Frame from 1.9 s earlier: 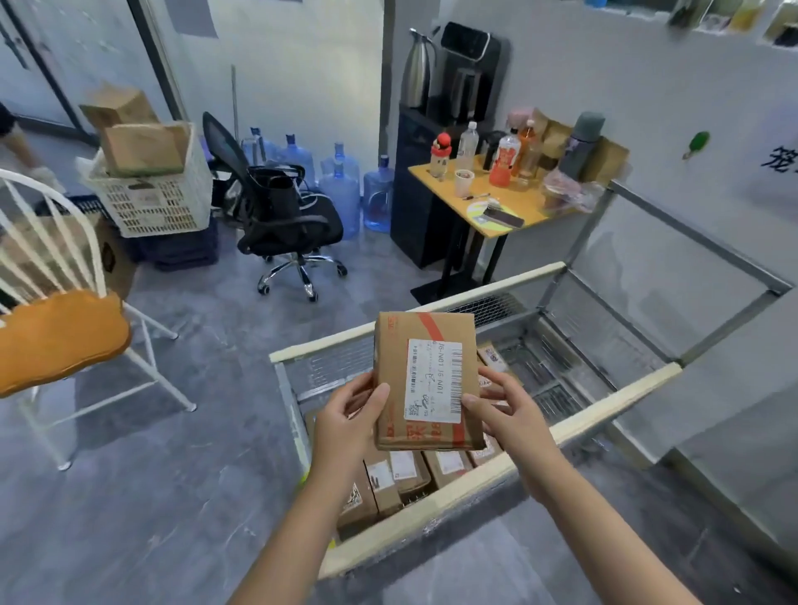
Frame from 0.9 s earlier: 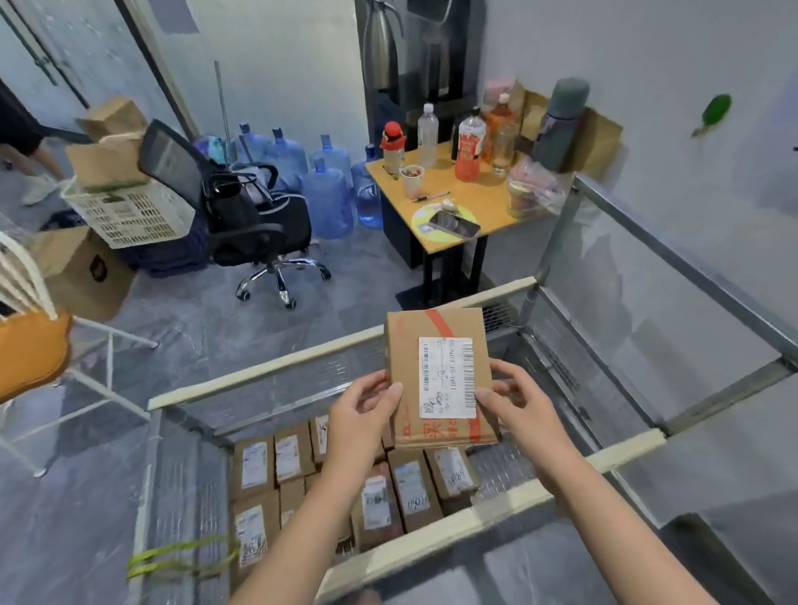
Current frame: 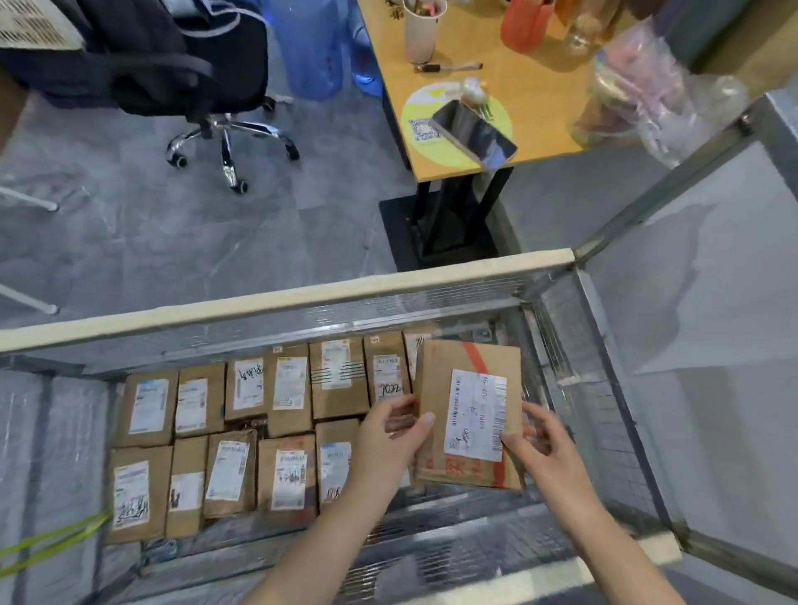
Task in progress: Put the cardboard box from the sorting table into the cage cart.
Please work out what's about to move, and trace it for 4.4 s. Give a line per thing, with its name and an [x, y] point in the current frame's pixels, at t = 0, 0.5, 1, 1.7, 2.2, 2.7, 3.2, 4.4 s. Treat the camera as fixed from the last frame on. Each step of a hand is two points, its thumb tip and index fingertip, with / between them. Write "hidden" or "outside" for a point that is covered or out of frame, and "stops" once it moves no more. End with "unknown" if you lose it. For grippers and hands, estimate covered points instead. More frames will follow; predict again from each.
small cardboard box with red tape: [469, 413] [460, 433] [441, 441] [435, 436] [442, 450] [442, 450] hidden hidden
left hand: [430, 415]/[419, 397] [442, 439]/[432, 428] [423, 453]/[424, 455] [444, 456]/[438, 437] [444, 340]/[443, 322] [574, 49]/outside unknown
right hand: [501, 432]/[511, 403] [475, 445]/[481, 430] [450, 430]/[456, 431] [449, 438]/[444, 446] [476, 365]/[470, 351] [641, 115]/[668, 16] unknown

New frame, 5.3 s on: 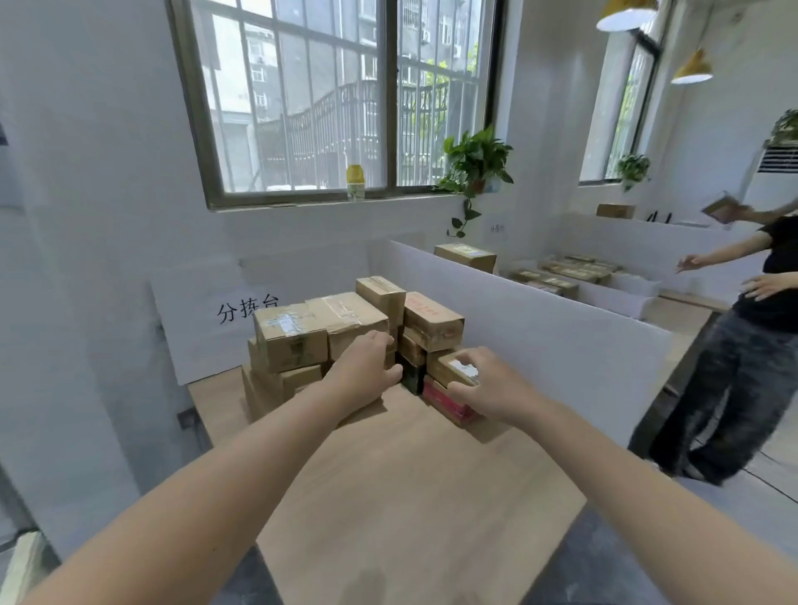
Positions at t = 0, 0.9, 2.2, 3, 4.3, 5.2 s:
cardboard box with green print: [289, 334] [289, 334] [292, 336] [335, 289] [417, 269] [420, 272]
left hand: [402, 362]/[393, 335] [319, 334]/[309, 323] [271, 324]/[278, 334] [333, 298]/[324, 299] [454, 264]/[399, 275] [425, 281]/[405, 271]
right hand: [447, 382]/[452, 356] [362, 331]/[360, 315] [311, 313]/[315, 312] [372, 284]/[360, 287] [453, 258]/[435, 266] [458, 272]/[451, 272]

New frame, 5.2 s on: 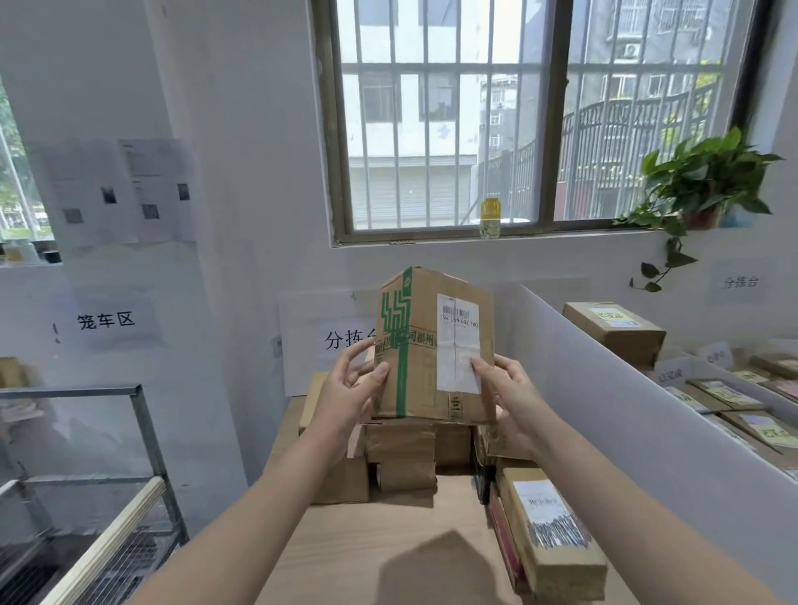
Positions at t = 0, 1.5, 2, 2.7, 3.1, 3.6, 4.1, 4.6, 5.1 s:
cardboard box with green print: [435, 347] outside outside outside outside outside outside [31, 565] [45, 601]
left hand: [390, 367]/[380, 344] outside outside outside outside outside outside [12, 585]/[9, 593] outside
right hand: [470, 360]/[479, 355] outside outside outside outside outside [17, 506]/[23, 503] [48, 546]/[49, 550] [60, 583]/[65, 583]

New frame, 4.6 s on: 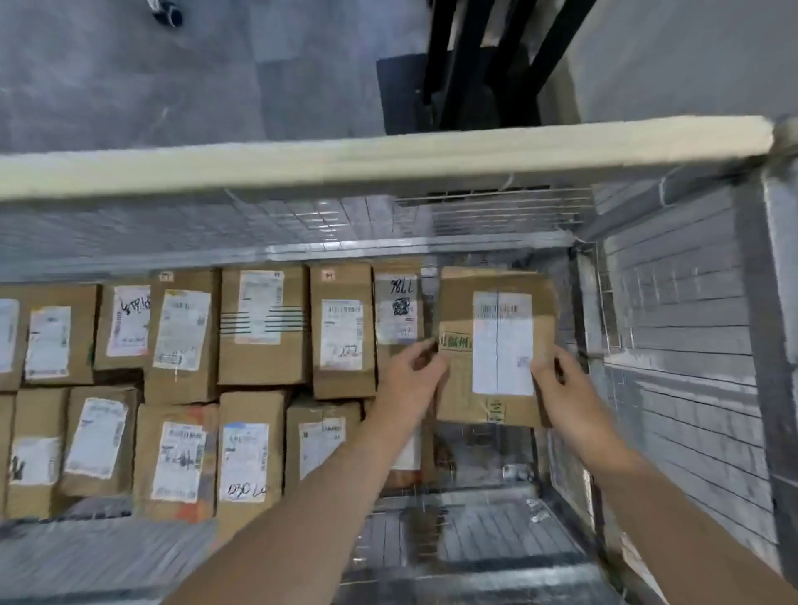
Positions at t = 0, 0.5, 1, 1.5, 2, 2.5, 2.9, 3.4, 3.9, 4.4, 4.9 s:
cardboard box with green print: [495, 348] [470, 318] [462, 318] [464, 330] [464, 330] [464, 330] [464, 330] [464, 330] hidden hidden hidden
left hand: [450, 352]/[444, 335] [434, 333]/[428, 325] [427, 332]/[426, 332] [410, 306]/[401, 307] unknown
right hand: [539, 352]/[533, 347] [498, 319]/[503, 311] [474, 330]/[504, 302] [444, 326]/[439, 305] unknown

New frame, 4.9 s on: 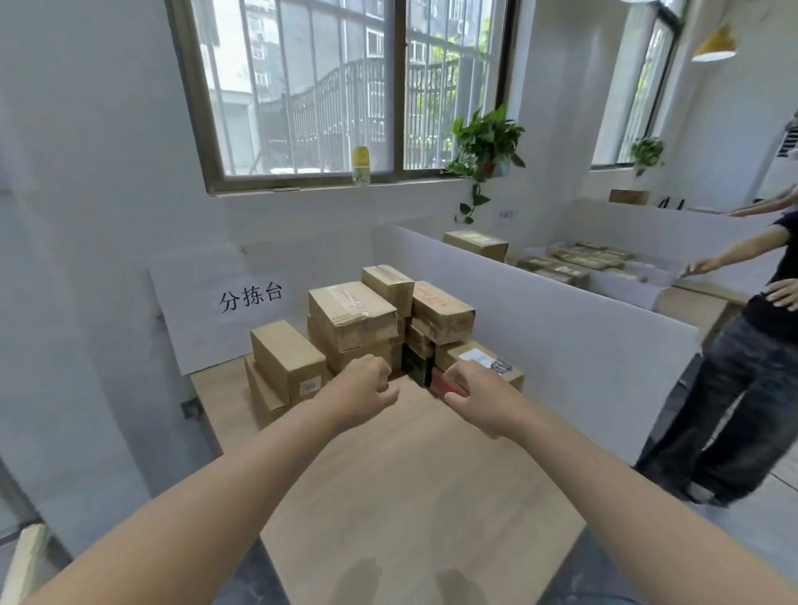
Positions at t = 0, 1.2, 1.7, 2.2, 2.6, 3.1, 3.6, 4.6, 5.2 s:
long cardboard box with scribbled label: [484, 367] [484, 367] [480, 378] [482, 385] [487, 390] [353, 506] outside outside outside
left hand: [400, 384]/[391, 371] [469, 351]/[462, 355] [476, 361]/[464, 362] [479, 366]/[475, 374] [482, 379]/[487, 381] [345, 525]/[341, 520] outside outside outside
right hand: [446, 390]/[445, 374] [500, 341]/[495, 335] [494, 355]/[485, 351] [494, 361]/[486, 359] [504, 371]/[498, 368] [375, 480]/[360, 468] outside outside outside

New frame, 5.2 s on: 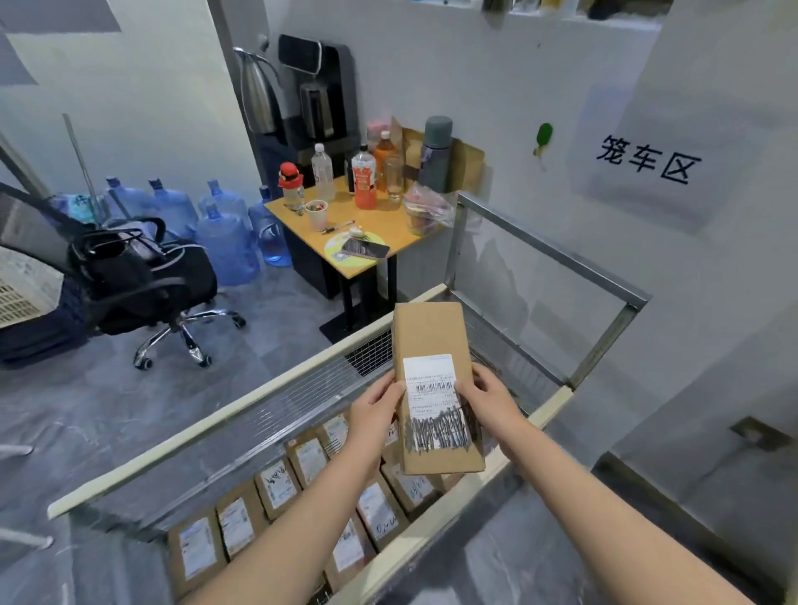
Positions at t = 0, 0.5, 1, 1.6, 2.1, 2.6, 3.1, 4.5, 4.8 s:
long cardboard box with scribbled label: [436, 388] [486, 355] [465, 364] [477, 410] [468, 430] [473, 428] [465, 432] hidden hidden
left hand: [407, 387]/[403, 371] [466, 357]/[451, 352] [447, 364]/[442, 363] [464, 412]/[459, 416] [462, 435]/[452, 434] [464, 429]/[457, 430] [460, 436]/[453, 433] [467, 135]/[452, 109] [536, 134]/[523, 106]
right hand: [457, 378]/[459, 361] [502, 345]/[497, 330] [474, 357]/[474, 351] [472, 397]/[473, 395] [472, 425]/[473, 417] [481, 428]/[480, 418] [474, 427]/[470, 421] [547, 122]/[536, 99] [615, 132]/[613, 105]

